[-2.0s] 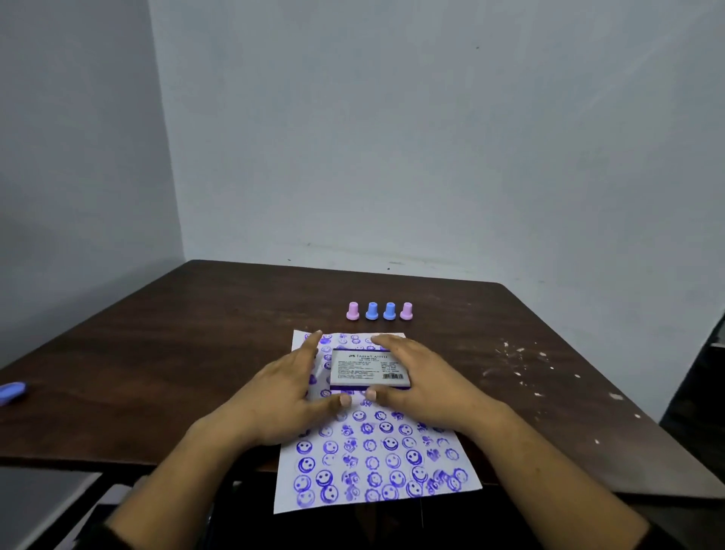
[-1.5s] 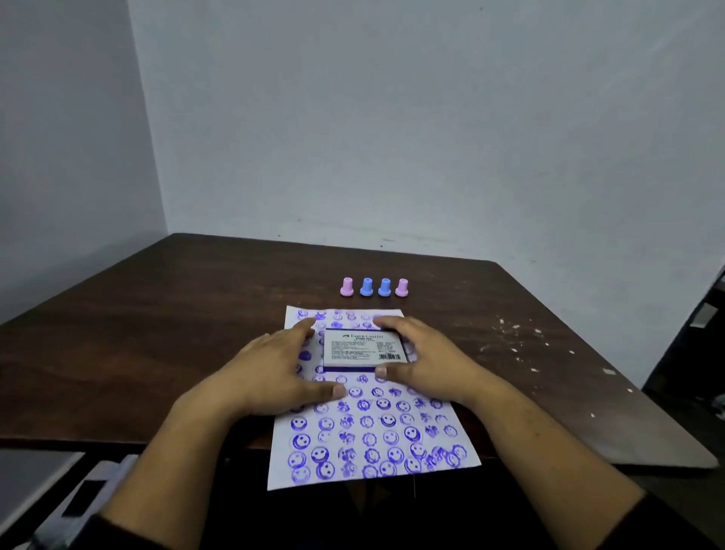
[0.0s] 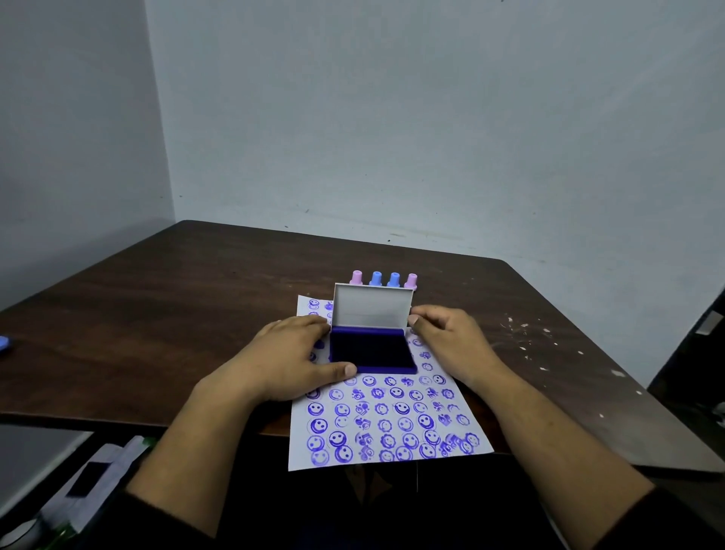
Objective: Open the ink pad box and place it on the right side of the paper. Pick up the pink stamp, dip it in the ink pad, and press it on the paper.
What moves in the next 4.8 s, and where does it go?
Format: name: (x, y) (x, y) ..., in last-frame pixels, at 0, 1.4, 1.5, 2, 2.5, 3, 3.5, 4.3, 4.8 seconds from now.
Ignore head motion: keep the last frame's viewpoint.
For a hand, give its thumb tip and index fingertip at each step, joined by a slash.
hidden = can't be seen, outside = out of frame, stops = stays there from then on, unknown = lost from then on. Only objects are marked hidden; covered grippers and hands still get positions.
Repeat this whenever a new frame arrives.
ink pad box: (373, 341) (370, 339) (371, 338) (389, 336) (438, 334) (444, 335) (418, 336) stops
left hand: (354, 365)/(333, 329) (356, 371)/(332, 322) (356, 371)/(331, 321) (355, 371)/(328, 326) (347, 370)/(325, 323) (330, 364)/(315, 321) (326, 358)/(310, 323) stops
right hand: (413, 315)/(400, 317) (380, 377)/(384, 309) (380, 375)/(384, 308) (406, 371)/(408, 303) (461, 367)/(455, 304) (482, 366)/(462, 305) (414, 276)/(420, 262) (408, 284)/(410, 283) (404, 285)/(409, 272)

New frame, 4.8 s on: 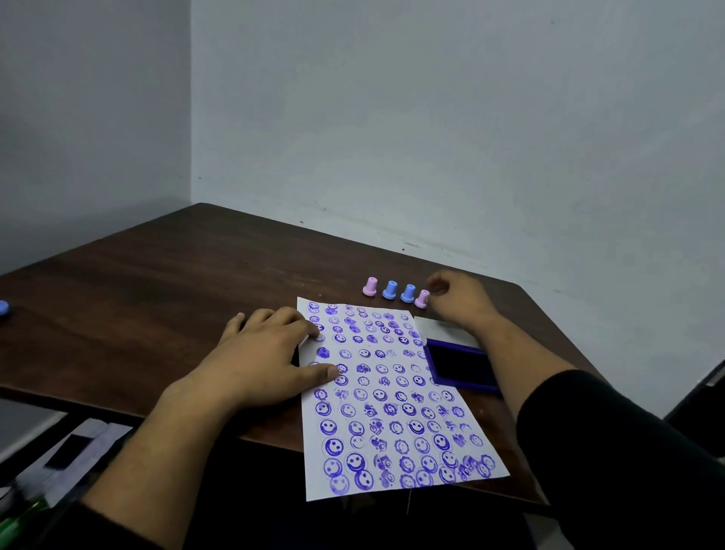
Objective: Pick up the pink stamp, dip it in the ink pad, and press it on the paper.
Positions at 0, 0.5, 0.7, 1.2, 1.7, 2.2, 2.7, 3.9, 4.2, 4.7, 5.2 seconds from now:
pink stamp: (423, 299) (436, 309) (451, 334) (451, 353) (449, 355) (449, 353) (387, 314) (334, 341) (337, 339) stops
left hand: (339, 366)/(323, 334) (338, 367)/(323, 334) (339, 366)/(322, 334) (337, 367)/(323, 335) (337, 367)/(322, 333) (335, 367)/(311, 320) (335, 370)/(310, 321) (335, 371)/(312, 324) stops
right hand: (420, 299)/(426, 286) (438, 306)/(442, 304) (450, 333)/(456, 330) (449, 349)/(458, 351) (445, 351)/(454, 350) (445, 352)/(456, 350) (381, 317)/(389, 309) (338, 338)/(338, 333) (350, 338)/(335, 335) (330, 340)/(338, 334) (339, 334)/(342, 327)

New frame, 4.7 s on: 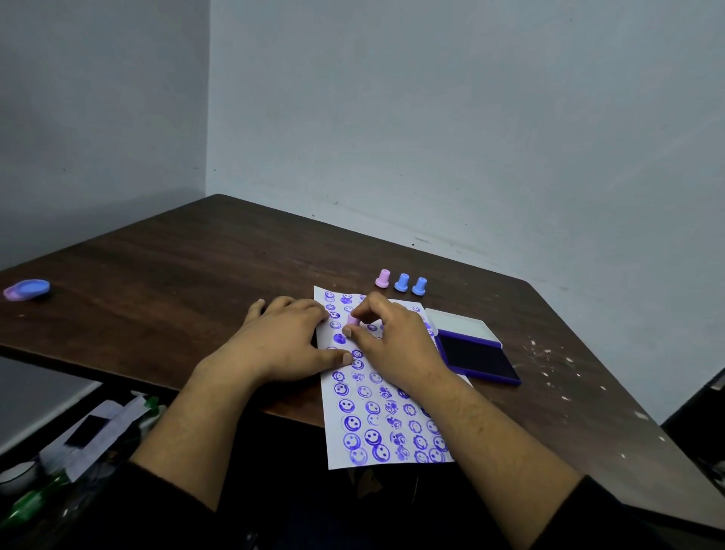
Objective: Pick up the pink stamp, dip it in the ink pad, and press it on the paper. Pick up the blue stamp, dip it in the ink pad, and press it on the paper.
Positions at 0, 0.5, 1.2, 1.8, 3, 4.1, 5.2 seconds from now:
pink stamp: (351, 325) (354, 324) (407, 318) (442, 280) hidden (435, 292) (435, 292)
blue stamp: (419, 287) (419, 287) (419, 287) (419, 287) (417, 286) (476, 328) (474, 343)
right hand: (347, 326)/(354, 321) (355, 321)/(358, 314) (409, 309)/(418, 299) (443, 278)/(447, 270) (424, 280)/(421, 275) (482, 325)/(482, 327) (476, 335)/(478, 339)

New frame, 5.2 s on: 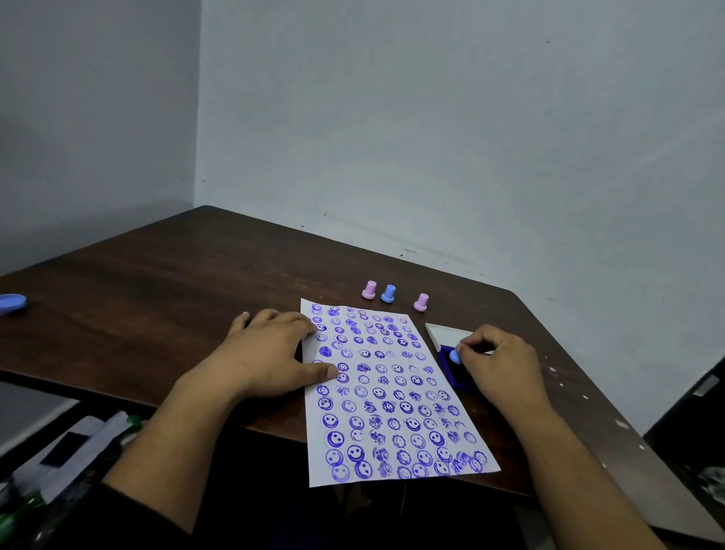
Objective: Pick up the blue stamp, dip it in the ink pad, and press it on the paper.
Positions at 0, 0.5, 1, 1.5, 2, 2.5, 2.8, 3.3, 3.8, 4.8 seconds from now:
blue stamp: (457, 355) (456, 355) (440, 342) (355, 333) (354, 340) (351, 343) (352, 343) (352, 342) (357, 331) (407, 292)
right hand: (460, 346)/(462, 350) (458, 345)/(462, 349) (444, 334)/(448, 339) (359, 325)/(360, 326) (359, 331)/(359, 330) (358, 333)/(357, 333) (357, 334)/(356, 335) (358, 336)/(355, 337) (363, 325)/(362, 324) (414, 287)/(411, 275)

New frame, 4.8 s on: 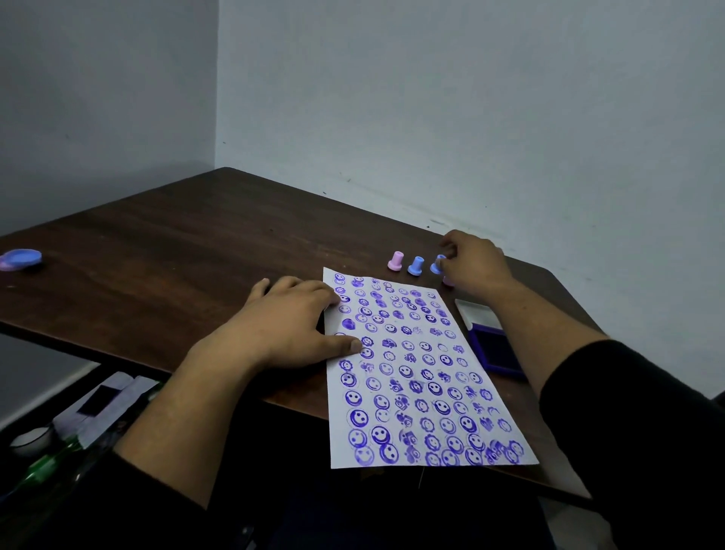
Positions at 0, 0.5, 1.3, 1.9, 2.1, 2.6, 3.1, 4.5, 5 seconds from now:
blue stamp: (416, 265) (416, 265) (421, 251) (495, 292) (505, 321) (504, 334) (500, 337) (417, 290) (399, 315)
right hand: (446, 260)/(442, 247) (433, 269)/(436, 251) (437, 246)/(424, 244) (501, 291)/(500, 281) (506, 318)/(505, 310) (497, 328)/(502, 326) (492, 330)/(497, 330) (418, 287)/(421, 287) (399, 308)/(400, 307)

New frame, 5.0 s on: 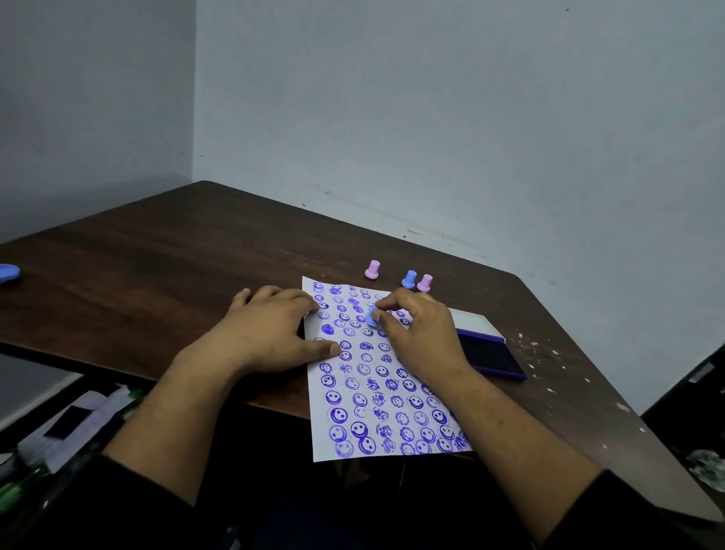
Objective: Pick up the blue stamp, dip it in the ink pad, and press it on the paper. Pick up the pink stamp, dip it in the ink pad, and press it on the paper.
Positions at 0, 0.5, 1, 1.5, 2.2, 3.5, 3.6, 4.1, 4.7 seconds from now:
blue stamp: (373, 318) (372, 319) (373, 320) (371, 321) (405, 267) hidden hidden (395, 277) (395, 277)
pink stamp: (373, 270) (373, 270) (373, 270) (373, 270) (373, 270) (372, 270) (371, 270) (395, 250) (470, 320)
right hand: (375, 313)/(375, 312) (372, 316)/(372, 314) (389, 320)/(374, 316) (376, 314)/(375, 313) (414, 265)/(405, 256) (376, 264)/(372, 253) (376, 264)/(366, 257) (400, 245)/(400, 242) (473, 316)/(476, 315)

